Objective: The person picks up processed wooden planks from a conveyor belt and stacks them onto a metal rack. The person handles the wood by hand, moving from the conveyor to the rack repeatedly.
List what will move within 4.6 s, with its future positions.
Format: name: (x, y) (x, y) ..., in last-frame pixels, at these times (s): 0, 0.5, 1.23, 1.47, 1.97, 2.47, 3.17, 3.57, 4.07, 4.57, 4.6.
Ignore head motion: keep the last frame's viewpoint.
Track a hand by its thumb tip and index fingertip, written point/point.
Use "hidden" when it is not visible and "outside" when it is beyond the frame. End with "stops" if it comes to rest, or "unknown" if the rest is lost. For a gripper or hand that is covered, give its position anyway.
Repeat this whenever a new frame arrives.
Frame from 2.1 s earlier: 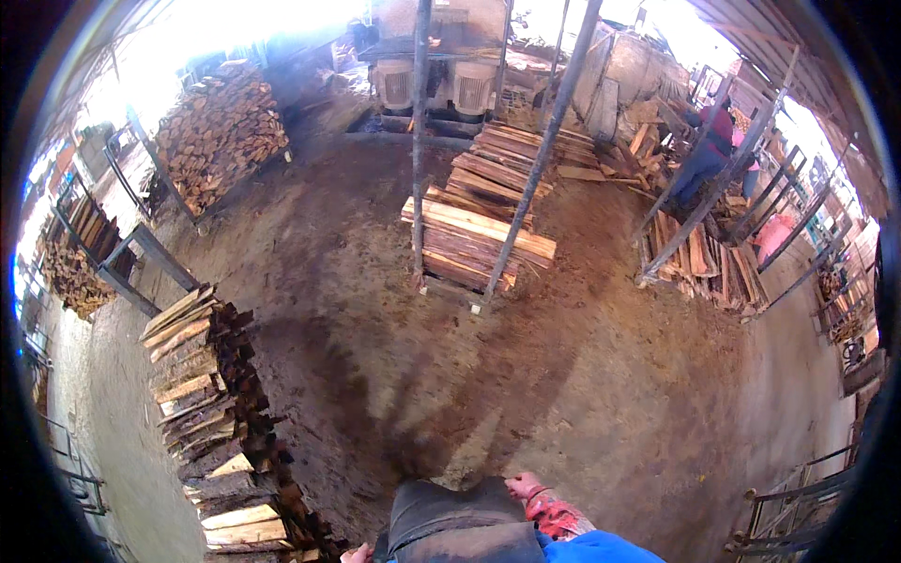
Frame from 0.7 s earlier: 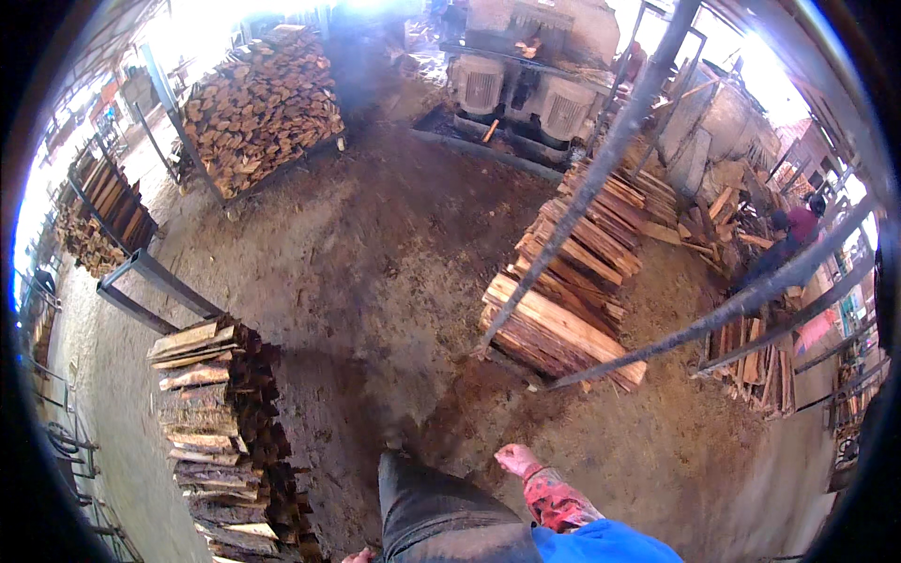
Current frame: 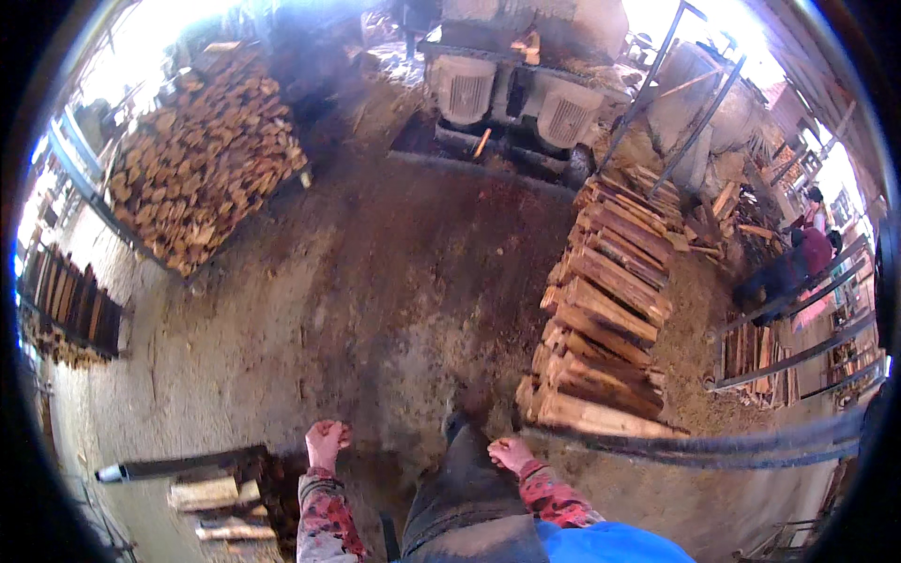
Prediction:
narrow dark bark slab: hidden hidden (526, 44) (526, 44) (518, 43) (477, 37) stops
bundle of bark-edged planks: hidden hidden (534, 57) (534, 57) (528, 63) (527, 62) (520, 70) (507, 81) (509, 72) (509, 94) (512, 99)
thin pale plank: hidden (532, 47) (532, 47) (535, 49) (534, 54) (532, 67) (525, 89) (553, 89) (488, 39) stops
left hand: (336, 423)/(336, 424) (366, 417)/(356, 413) (468, 79)/(466, 82) (507, 57)/(501, 60) (505, 60)/(497, 58) (491, 61)/(488, 63) (493, 91)/(499, 95) (480, 101)/(480, 104) (490, 93)/(487, 100) (477, 111)/(467, 115) (477, 114)/(468, 119)
right hand: (487, 449)/(489, 451) (501, 271)/(503, 275) (548, 112)/(549, 116) (539, 88)/(541, 94) (536, 88)/(541, 96) (538, 94)/(534, 103) (522, 96)/(522, 101) (551, 111)/(553, 117) (521, 59)/(532, 59) (506, 90)/(509, 105) (508, 93)/(511, 109)

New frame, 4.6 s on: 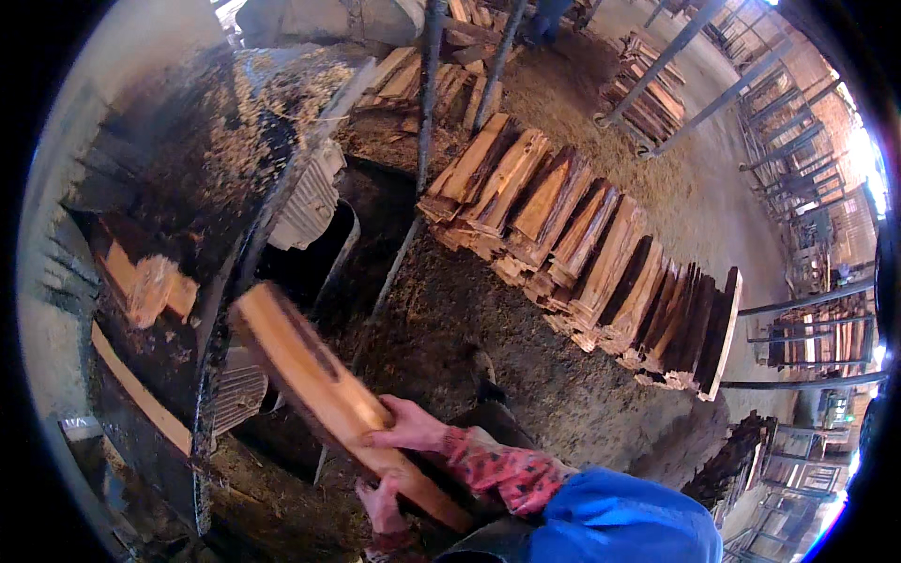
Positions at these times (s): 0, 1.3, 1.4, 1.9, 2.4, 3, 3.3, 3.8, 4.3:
dark reddish bark slab: hidden (122, 261) (122, 261) (122, 267) (131, 273) (133, 309) (152, 444) (128, 406) (128, 406)
bundle of orange planks with dark bark edges: hidden (160, 310) (160, 310) (177, 317) (187, 339) (202, 327) (223, 315) (270, 310) (279, 342)
left hand: (384, 471)/(369, 468) (388, 462)/(385, 455) (353, 459)/(344, 450) (155, 274)/(124, 295) (169, 291)/(131, 312) (189, 382)/(158, 367) (225, 492)/(194, 489) (272, 362)/(288, 345) (281, 398)/(297, 381)
right hand: (365, 440)/(367, 407) (366, 316)/(367, 322) (317, 291)/(320, 298) (205, 297)/(224, 274) (208, 332)/(215, 291) (257, 350)/(262, 295) (292, 359)/(295, 298) (336, 399)/(340, 327) (306, 394)/(306, 328)

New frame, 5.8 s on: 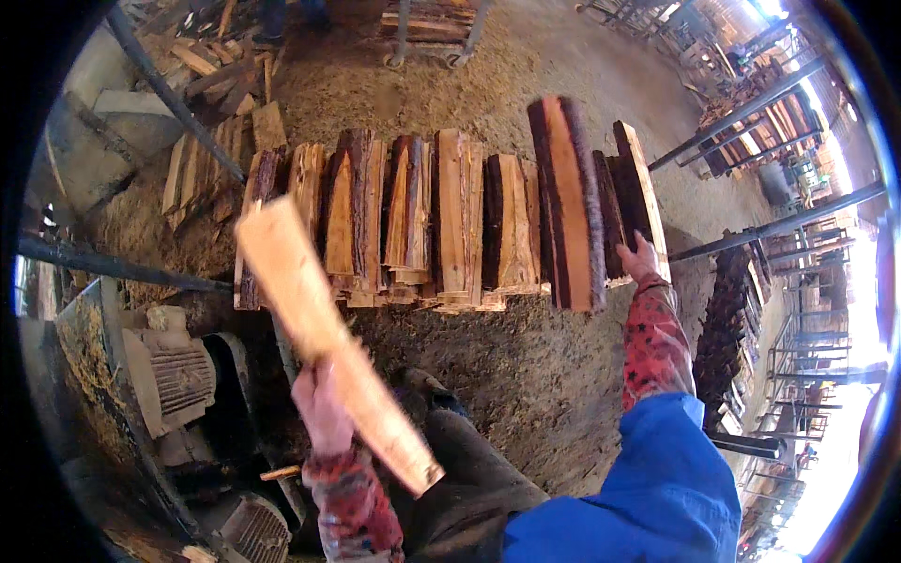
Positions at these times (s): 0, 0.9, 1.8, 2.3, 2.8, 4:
light wooden plank: (331, 345) outside outside stops
bundle of wide pale planks: hidden (177, 521) (168, 517) (176, 495) (172, 509) (215, 543)
thin plank with a broken end: hidden (215, 517) (228, 532) (240, 511) (195, 532) outside
mottled orange-red slab: hidden outside outside (179, 556) (179, 549) outside
left hand: (328, 360)/(336, 345) outside (174, 556)/outside outside outside outside
right hand: (611, 251)/(622, 236) (203, 500)/(203, 473) (207, 550)/(199, 527) (217, 519)/(216, 509) (194, 545)/(186, 524) outside/(211, 557)

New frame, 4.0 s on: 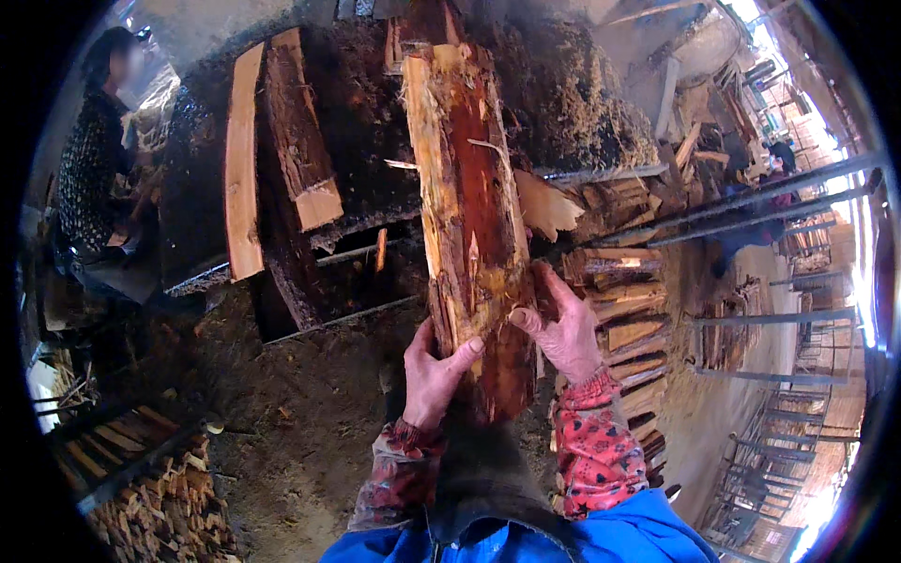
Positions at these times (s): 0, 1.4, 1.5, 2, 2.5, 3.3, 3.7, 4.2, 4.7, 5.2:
bundle of wide pale planks: (443, 225) (424, 335) (446, 351) (610, 340) (628, 282) stops
mottled orange-red slab: (483, 232) (486, 351) (497, 365) (654, 374) (597, 362) (256, 183) (261, 158) stops
thin pale plank with reddish edges: hidden hidden hidden (615, 274) (615, 274) (487, 224) (478, 228) (578, 239) (300, 116) (300, 116)
rough dark bark slab: hidden hidden hidden hidden hidden (414, 134) (420, 128) (436, 162) (452, 188) (412, 205)
bundle of planks with reddish bark edges: hidden hidden hidden hidden hidden (436, 148) (452, 153) (451, 167) (474, 188) (447, 235)
left hand: (479, 339)/(454, 312) (453, 455)/(419, 432) (463, 469)/(427, 438) (623, 419)/(607, 388) (528, 390)/(521, 380) (255, 169)/(238, 143) (450, 189)/(384, 162) (470, 227)/(408, 198) (479, 272)/(422, 236) (412, 338)/(365, 299)
right hand: (510, 315)/(537, 268) (522, 426)/(510, 372) (541, 444)/(524, 390) (643, 420)/(644, 399) (606, 364)/(602, 365) (506, 242)/(499, 222) (498, 267)/(488, 240) (606, 335)/(601, 304) (501, 252)/(500, 219) (485, 296)/(495, 256)

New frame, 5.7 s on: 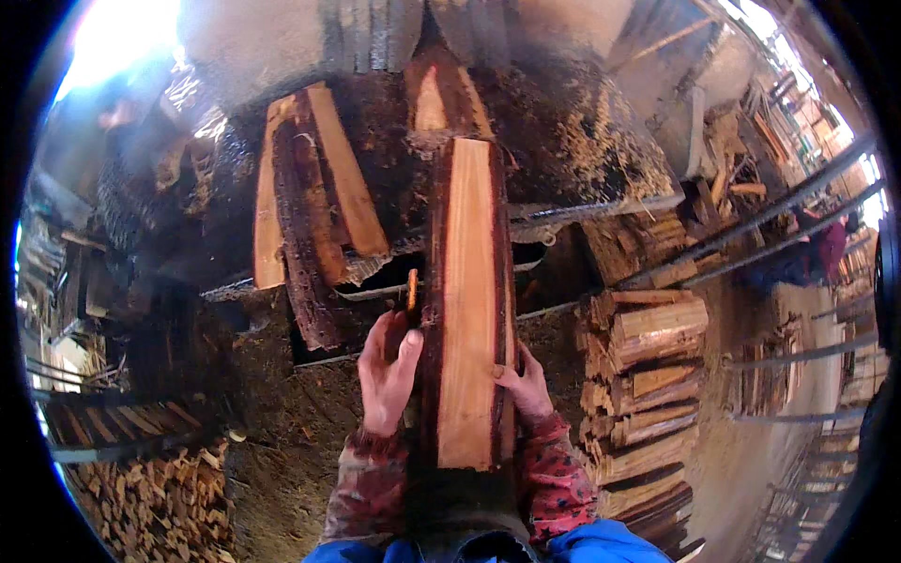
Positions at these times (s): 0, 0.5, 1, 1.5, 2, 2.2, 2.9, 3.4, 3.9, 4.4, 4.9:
bundle of planks with reddish bark edges: (469, 303) (455, 347) (598, 435) (654, 528) stops
reddish-brown bark slab: hidden hidden hidden hidden (444, 166) (428, 155) (386, 192) (317, 225) (317, 225) (317, 225) hidden
bundle of tapered bark-edged planks: hidden hidden hidden hidden (467, 170) (460, 166) (446, 199) (456, 226) (435, 263) (428, 316) (421, 432)
narrow thin wooden slat: hidden hidden hidden hidden hidden hidden (496, 231) (510, 266) (493, 298) (477, 328) (465, 416)
left hand: (415, 335)/(394, 313) (472, 377)/(453, 345) (643, 470)/(639, 440) (577, 436)/(577, 422) (419, 251)/(392, 227) (461, 214)/(401, 188) (396, 260)/(361, 225) (425, 272)/(415, 258) (396, 263)/(432, 268) (392, 338)/(405, 334) (382, 414)/(423, 421)
right hand: (489, 369)/(505, 336) (490, 432)/(510, 383) (632, 508)/(644, 495) outside (517, 231)/(514, 225) (473, 228)/(483, 211) (472, 268)/(500, 235) (487, 307)/(512, 270) (468, 350)/(480, 322) (459, 411)/(462, 396) (445, 463)/(446, 452)

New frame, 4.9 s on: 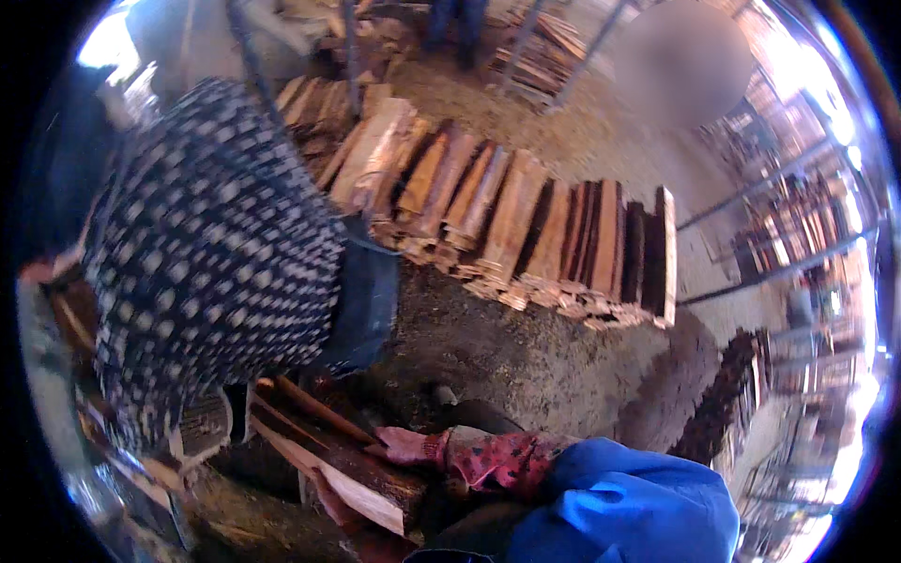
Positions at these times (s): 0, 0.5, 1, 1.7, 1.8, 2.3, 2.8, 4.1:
bundle of tapered bark-edged planks: (331, 457) (452, 431) (556, 338) (655, 256) (652, 258) (657, 253) (657, 253) hidden
narrow thin wooden slat: (331, 412) (483, 402) (630, 358) (667, 425) (668, 425) (638, 413) (592, 395) outside
left hand: (305, 481)/(322, 451) (435, 421)/(452, 423) (558, 346)/(547, 345) (670, 267)/(650, 250) (665, 273)/(642, 254) (628, 345)/(615, 344) (565, 415)/(550, 417) outside
right hand: (366, 451)/(367, 441) (492, 437)/(488, 442) (625, 407)/(620, 410) (660, 446)/(653, 452) (662, 445)/(653, 452) (640, 430)/(636, 440) (605, 417)/(599, 416) outside/(346, 560)

